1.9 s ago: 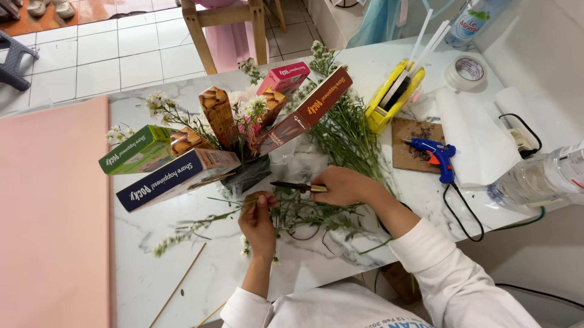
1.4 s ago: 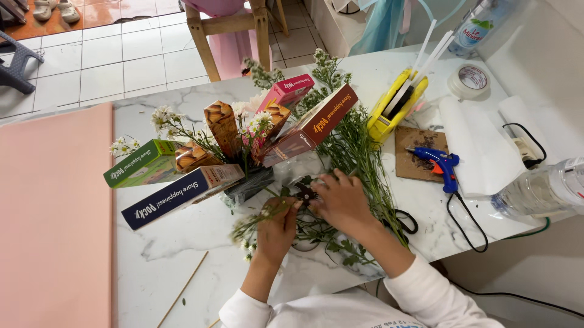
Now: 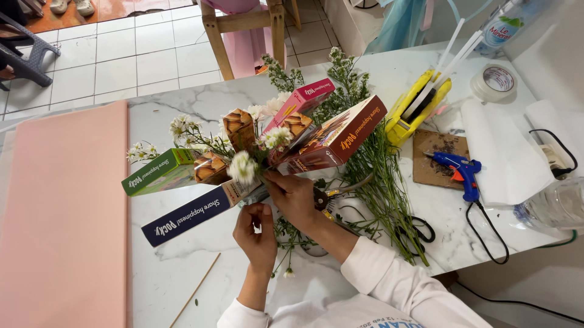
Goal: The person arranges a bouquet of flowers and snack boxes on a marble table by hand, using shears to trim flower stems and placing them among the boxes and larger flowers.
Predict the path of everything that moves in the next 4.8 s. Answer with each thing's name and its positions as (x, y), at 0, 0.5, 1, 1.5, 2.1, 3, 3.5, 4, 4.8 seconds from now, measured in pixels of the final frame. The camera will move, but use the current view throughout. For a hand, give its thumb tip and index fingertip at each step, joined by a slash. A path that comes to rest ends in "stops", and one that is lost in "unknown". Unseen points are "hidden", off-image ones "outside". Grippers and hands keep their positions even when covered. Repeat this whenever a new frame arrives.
short white daisy sprig: (246, 169) (234, 152) (238, 165) (238, 154) (228, 152) (219, 146) stops
bunch of green flower stems: (370, 159) (370, 159) (370, 159) (370, 159) (370, 159) (377, 143) (392, 119) (396, 128) (421, 135)
left hand: (264, 208)/(266, 214) (286, 211)/(263, 186) (283, 211)/(262, 185) (283, 210)/(264, 185) (283, 215)/(267, 190) (351, 213)/(354, 201) (361, 205)/(368, 194) (363, 185)/(360, 178) (344, 186)/(364, 194)
right hand: (266, 179)/(263, 174) (266, 186)/(262, 174) (286, 200)/(270, 173) (269, 199)/(262, 171) (258, 187)/(258, 171) (394, 206)/(405, 185) (419, 188)/(417, 182) (402, 195)/(394, 194) (412, 198)/(401, 201)

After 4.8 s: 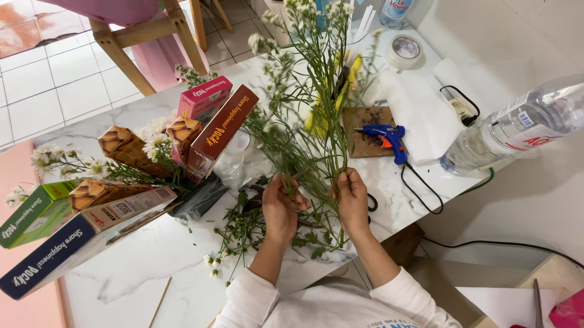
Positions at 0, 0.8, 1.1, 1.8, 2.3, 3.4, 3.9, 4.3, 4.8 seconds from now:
pruning shears: (306, 214) (306, 214) (306, 214) (306, 214) (272, 202) (283, 202) (269, 198) stops
bunch of green flower stems: (318, 114) (295, 132) (290, 123) (286, 135) (279, 148) stops
long white daisy stem: (278, 132) (277, 128) (341, 152) (215, 160) (77, 239) (84, 307) (126, 264) (153, 291) (133, 272)
left hand: (276, 179)/(297, 181) (305, 192)/(322, 199) (326, 203)/(341, 210) (286, 222)/(306, 228) (220, 252)/(235, 219) (195, 246)/(225, 233) (221, 232)/(234, 206) (252, 237)/(255, 210) (242, 236)/(261, 225)
right hand: (344, 175)/(334, 180) (331, 164)/(334, 155) (331, 179)/(338, 185) (326, 156)/(328, 149) (285, 227)/(274, 183) (288, 217)/(295, 196) (281, 254)/(257, 229) (263, 243)/(264, 247) (288, 214)/(279, 210)

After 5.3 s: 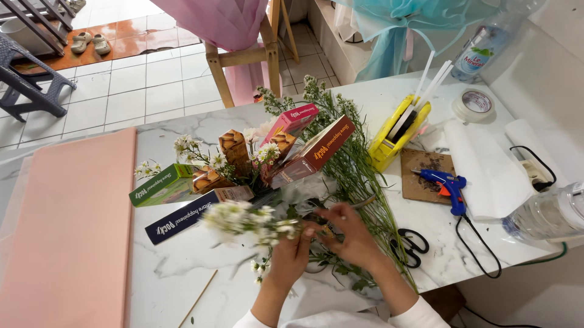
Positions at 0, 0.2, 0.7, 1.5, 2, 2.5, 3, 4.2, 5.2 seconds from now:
pruning shears: (321, 211) (321, 211) (321, 211) (321, 211) (321, 211) (321, 211) (321, 211) (338, 220) (329, 237)
long white daisy stem: (251, 223) (279, 230) (304, 183) (240, 152) (254, 161) (260, 150) (258, 150) (233, 141) (211, 145)
left hand: (308, 229)/(320, 227) (312, 238)/(318, 231) (307, 228)/(312, 219) (260, 208)/(264, 198) (266, 208)/(266, 199) (256, 212)/(260, 201) (280, 214)/(281, 209) (282, 208)/(284, 205) (283, 209)/(288, 207)
right hand: (321, 238)/(315, 211) (315, 240)/(307, 226) (310, 238)/(306, 238) (278, 210)/(272, 205) (276, 213)/(270, 209) (277, 209)/(270, 201) (282, 224)/(273, 215) (341, 236)/(341, 213) (322, 241)/(322, 250)

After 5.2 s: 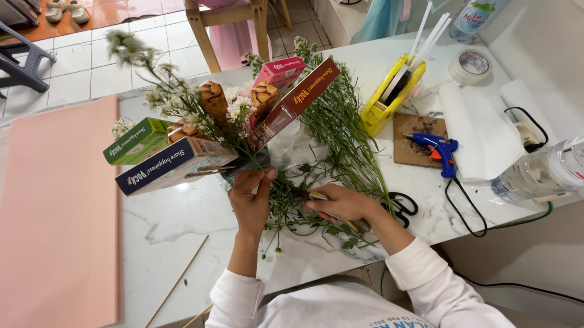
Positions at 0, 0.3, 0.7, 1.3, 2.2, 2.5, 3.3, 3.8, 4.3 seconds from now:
pruning shears: (315, 199) (313, 184) (305, 180) (305, 171) stops
long white daisy stem: (187, 102) (189, 103) (221, 114) (308, 127) (262, 140) (262, 106) (265, 97) (269, 91) (234, 98)
left hand: (267, 170)/(272, 168) (274, 173)/(277, 171) (278, 185)/(282, 183) (275, 185)/(272, 173) (238, 180)/(249, 181) (240, 179)/(251, 181) (242, 180)/(252, 180) (240, 180)/(250, 180) (243, 168)/(238, 151)
right hand: (309, 202)/(309, 212) (307, 198)/(314, 170) (295, 201)/(300, 172) (282, 188)/(278, 184) (252, 157)/(269, 176) (247, 157)/(244, 152) (247, 151)/(243, 148) (245, 155)/(243, 151) (247, 157)/(242, 151)

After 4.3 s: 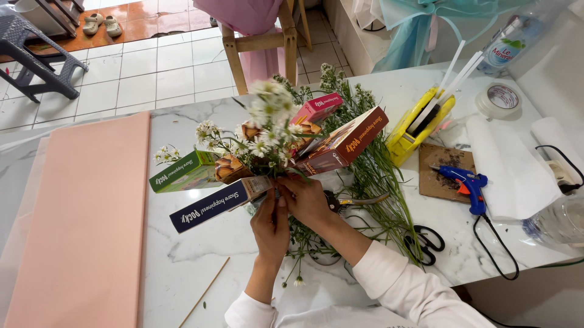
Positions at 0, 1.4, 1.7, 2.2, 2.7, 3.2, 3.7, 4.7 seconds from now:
long white daisy stem: (271, 128) (276, 154) (259, 143) (276, 157) (279, 166) (280, 171) (281, 157) (279, 164)

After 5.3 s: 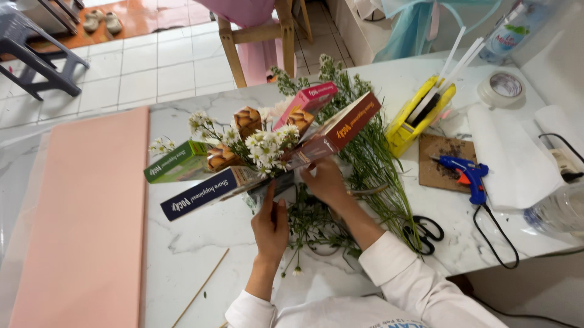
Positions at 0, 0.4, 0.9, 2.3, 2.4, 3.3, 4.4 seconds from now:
pruning shears: (351, 195) (351, 195) (351, 195) (351, 195) (351, 195) (351, 195) (378, 218)
bunch of green flower stems: (371, 159) (371, 159) (366, 140) (368, 136) stops
thin sprig with small white buds: hidden hidden hidden hidden hidden (342, 144) (325, 166)
small green leafy offcut: hidden hidden hidden hidden hidden (420, 149) (456, 119)
left hand: (278, 203)/(274, 185) (290, 204)/(297, 200) (319, 205)/(327, 203) (344, 190)/(350, 182) (348, 186)/(352, 170) (356, 157)/(364, 159) (354, 166)/(356, 159)
right hand: (304, 168)/(305, 164) (345, 210)/(349, 195) (359, 182)/(365, 176) (382, 167)/(381, 161) (384, 167)/(383, 162) (415, 165)/(411, 160) (380, 241)/(389, 204)

